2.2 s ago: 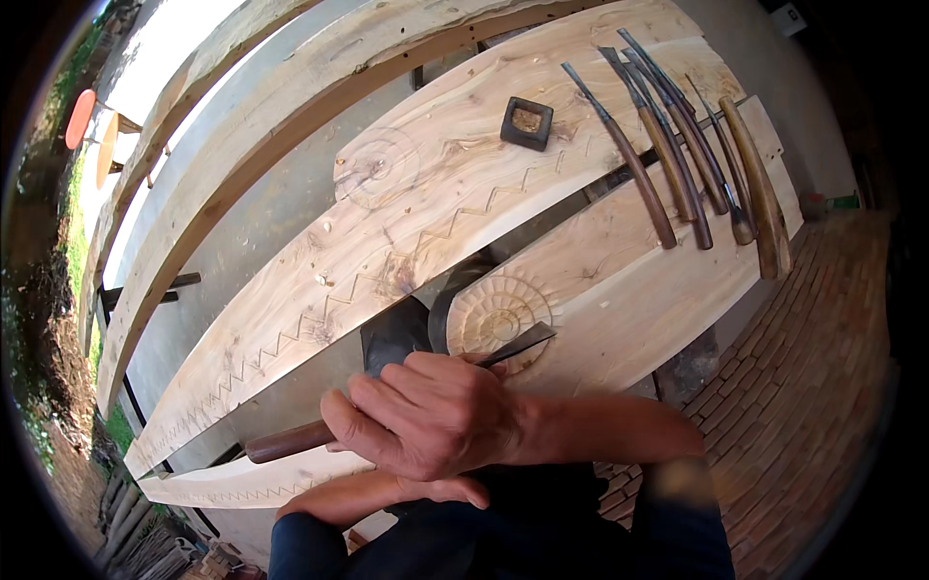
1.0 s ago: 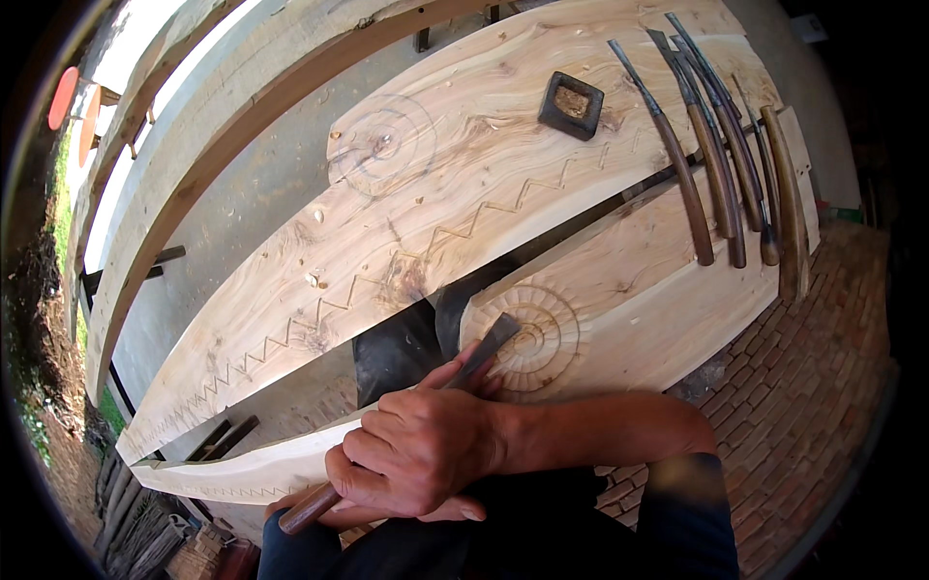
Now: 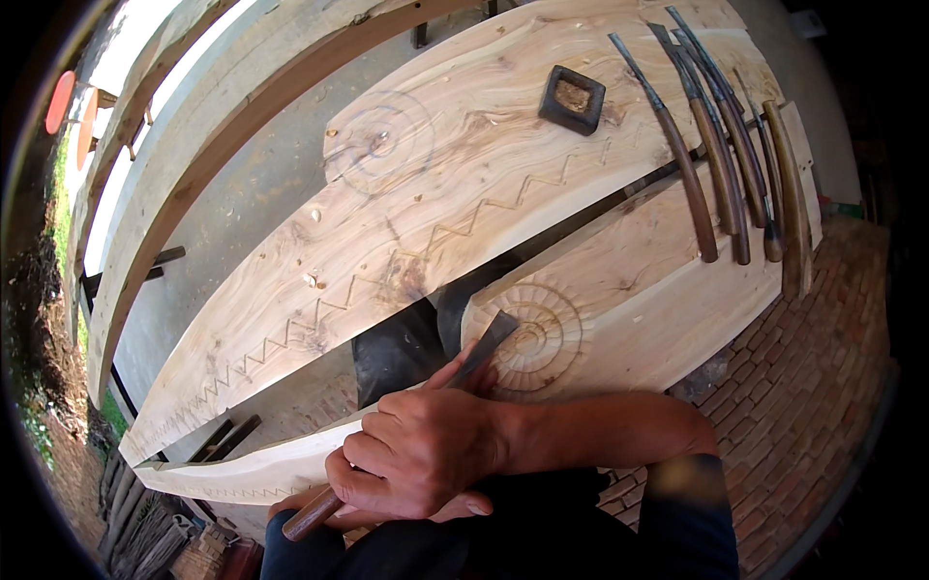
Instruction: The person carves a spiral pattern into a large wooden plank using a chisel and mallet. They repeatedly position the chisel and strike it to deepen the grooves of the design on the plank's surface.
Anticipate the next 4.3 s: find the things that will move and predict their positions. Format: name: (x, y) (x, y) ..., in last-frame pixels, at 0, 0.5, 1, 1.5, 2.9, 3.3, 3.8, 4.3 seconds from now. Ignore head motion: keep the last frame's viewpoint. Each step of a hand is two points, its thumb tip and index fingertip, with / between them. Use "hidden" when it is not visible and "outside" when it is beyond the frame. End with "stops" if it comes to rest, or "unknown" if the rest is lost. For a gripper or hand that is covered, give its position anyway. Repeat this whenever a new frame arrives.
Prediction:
flat chisel with dark wooden handle: (408, 422) (405, 414) (406, 422) (399, 416) (398, 415) (403, 401) (401, 407) (403, 394)
right hand: (346, 494)/(353, 452) (344, 473)/(353, 436) (343, 493)/(351, 452) (353, 471)/(346, 436) (343, 466)/(339, 437) (361, 446)/(345, 418) (358, 452)/(338, 425) (353, 441)/(352, 411)

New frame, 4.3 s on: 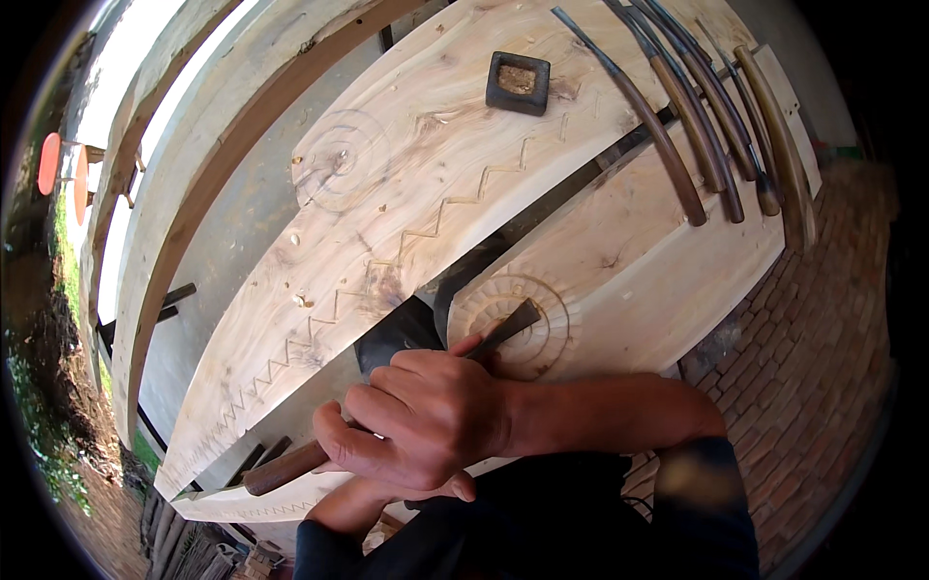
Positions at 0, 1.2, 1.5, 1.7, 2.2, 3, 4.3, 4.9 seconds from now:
flat chisel with dark wooden handle: (395, 397) (477, 483) (680, 485) (675, 498) (624, 464) (628, 425) (622, 420) (612, 412)
right hand: (353, 446)/(345, 418) (429, 503)/(439, 484) (650, 487)/(634, 451) (702, 546)/(688, 447) (649, 488)/(621, 447) (648, 443)/(640, 423) (654, 439)/(640, 423) (639, 442)/(634, 413)

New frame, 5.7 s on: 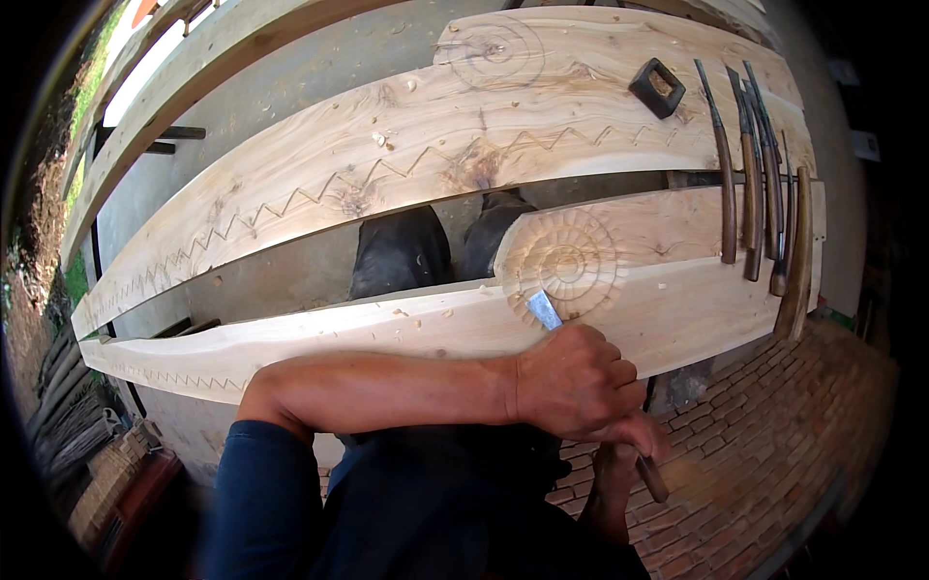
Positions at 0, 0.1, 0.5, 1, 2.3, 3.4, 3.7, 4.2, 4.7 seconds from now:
flat chisel with dark wooden handle: (601, 396) (598, 391) (599, 400) (595, 399) (575, 412) (569, 408) (569, 400) (565, 395) (580, 403)
left hand: (636, 440)/(604, 400) (639, 436)/(603, 397) (635, 445)/(601, 404) (640, 440)/(600, 400) (597, 469)/(583, 420) (593, 470)/(570, 410) (599, 460)/(574, 405) (606, 439)/(574, 398) (608, 463)/(580, 405)
right hand: (625, 444)/(611, 410) (624, 443)/(606, 410) (615, 442)/(608, 425) (621, 443)/(600, 424) (579, 454)/(579, 418) (565, 462)/(566, 426) (571, 456)/(566, 428) (566, 444)/(565, 421) (583, 447)/(584, 414)

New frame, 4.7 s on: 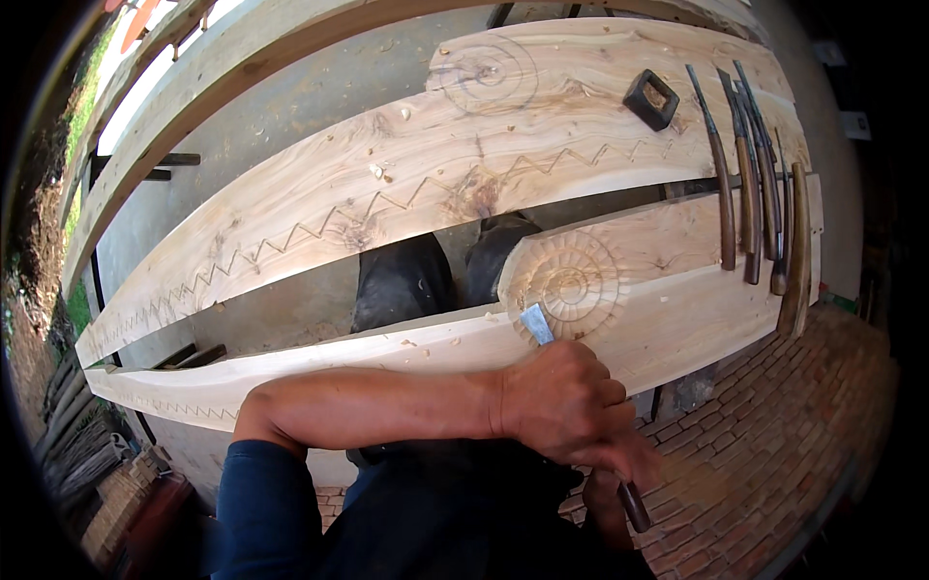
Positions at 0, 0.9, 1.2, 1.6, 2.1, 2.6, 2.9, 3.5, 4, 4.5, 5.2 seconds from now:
flat chisel with dark wooden handle: (588, 418) (577, 405) (613, 417) (668, 439) (693, 227) (567, 153) (558, 155) (551, 160) (565, 158) (560, 152) (550, 156)
left hand: (618, 474)/(588, 420) (622, 450)/(592, 409) (612, 454)/(648, 411) (572, 453)/(609, 417) (521, 336)/(523, 317) (544, 235)/(544, 213) (539, 224)/(546, 206) (537, 222)/(540, 209) (539, 223)/(545, 214) (545, 233)/(547, 215) (540, 237)/(535, 226)
right hand: (593, 460)/(592, 427) (578, 445)/(581, 429) (641, 450)/(644, 427) (690, 456)/(674, 419) (769, 167)/(694, 133) (610, 52)/(545, 53) (593, 51)/(534, 53) (574, 59)/(517, 65) (600, 57)/(535, 60) (594, 50)/(529, 57) (579, 54)/(514, 61)

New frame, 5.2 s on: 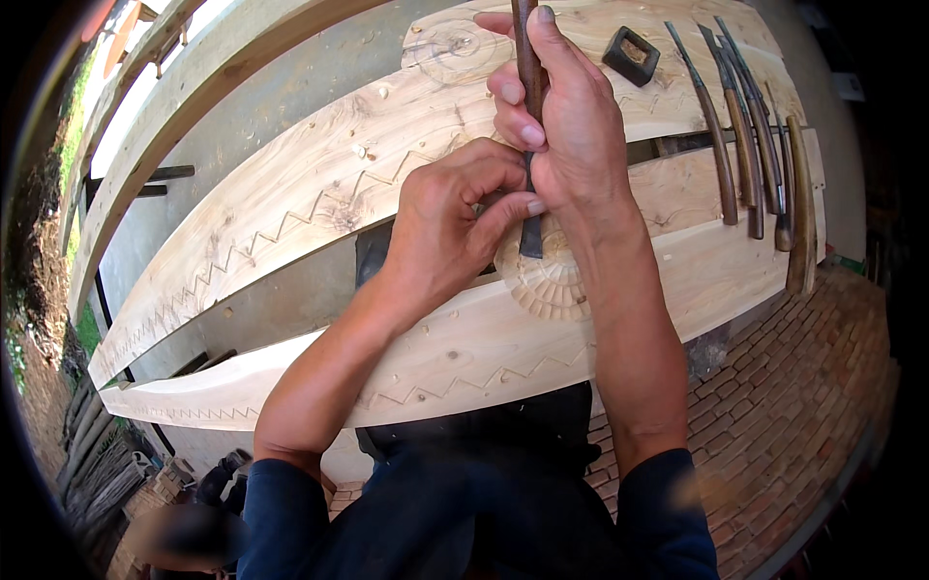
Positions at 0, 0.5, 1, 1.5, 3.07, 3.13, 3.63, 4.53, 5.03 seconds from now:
flat chisel with dark wooden handle: (531, 119) (520, 127) (521, 126) (527, 134) (695, 373) (691, 372) (661, 357) (654, 358) (653, 356)
left hand: (530, 203)/(525, 192) (519, 211)/(515, 200) (523, 213)/(518, 201) (523, 218)/(519, 204) (663, 396)/(708, 353) (668, 389)/(707, 354) (663, 384)/(673, 347) (670, 386)/(647, 358) (673, 381)/(643, 354)
right hand: (548, 15)/(485, 31) (527, 19)/(469, 37) (524, 17)/(464, 37) (534, 26)/(471, 42) (759, 388)/(743, 360) (746, 393)/(729, 369) (711, 390)/(697, 359) (705, 385)/(691, 359) (708, 381)/(688, 354)

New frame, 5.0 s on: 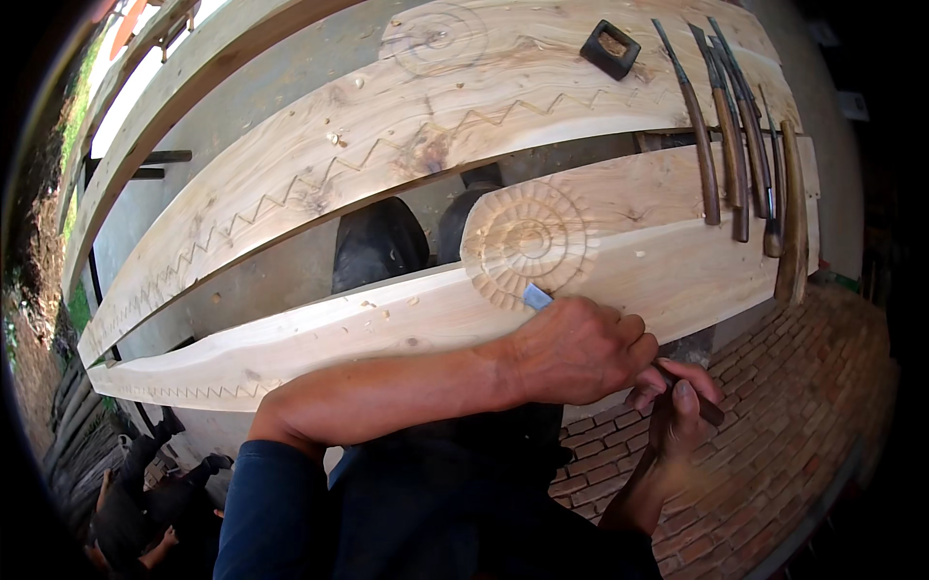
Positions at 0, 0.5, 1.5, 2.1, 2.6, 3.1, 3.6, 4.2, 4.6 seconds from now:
flat chisel with dark wooden handle: (626, 357) (623, 359) (614, 359) (609, 356) (641, 409) (712, 351) (377, 333) (385, 332) (386, 332)
left hand: (645, 385)/(613, 354) (645, 387)/(615, 358) (641, 374)/(608, 353) (640, 372)/(608, 350) (626, 421)/(650, 391) (526, 464)/(531, 376) (352, 455)/(414, 294) (391, 442)/(427, 293) (392, 441)/(431, 297)
right hand: (683, 387)/(664, 358) (677, 395)/(664, 367) (673, 392)/(654, 362) (668, 394)/(652, 362) (669, 436)/(681, 407) (691, 359)/(688, 316) (320, 367)/(303, 325) (317, 366)/(318, 330) (317, 366)/(323, 330)

